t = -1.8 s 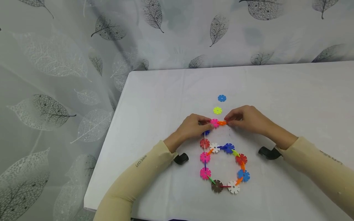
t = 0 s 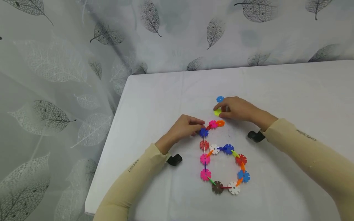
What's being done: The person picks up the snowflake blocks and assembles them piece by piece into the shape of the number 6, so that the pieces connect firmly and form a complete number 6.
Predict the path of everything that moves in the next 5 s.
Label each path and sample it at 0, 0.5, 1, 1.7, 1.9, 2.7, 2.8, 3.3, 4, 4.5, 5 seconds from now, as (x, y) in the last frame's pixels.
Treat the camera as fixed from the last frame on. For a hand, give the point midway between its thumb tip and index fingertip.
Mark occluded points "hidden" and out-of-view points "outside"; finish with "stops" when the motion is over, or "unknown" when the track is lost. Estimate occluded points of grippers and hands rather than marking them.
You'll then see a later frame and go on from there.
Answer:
neon yellow snowflake block: (217, 112) (228, 112) (236, 116) (230, 122) (228, 123) (227, 125) stops
right hand: (219, 114) (228, 113) (240, 115) (233, 120) (232, 121) (230, 123) (230, 123) (229, 123) (234, 115) (232, 104) (222, 99)

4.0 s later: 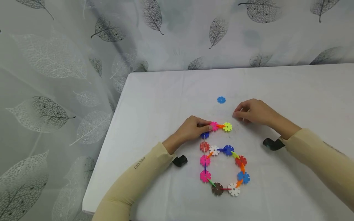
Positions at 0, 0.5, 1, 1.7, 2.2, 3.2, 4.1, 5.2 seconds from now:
light blue snowflake block: (221, 100) (221, 100) (220, 100) (223, 109) (231, 119) (234, 127) stops
right hand: (235, 116) (233, 105) (223, 100) (227, 109) (236, 120) (240, 130) stops

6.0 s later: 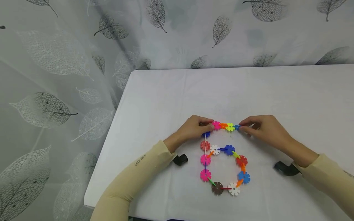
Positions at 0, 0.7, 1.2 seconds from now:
left hand: (215, 125) (211, 123) (208, 125)

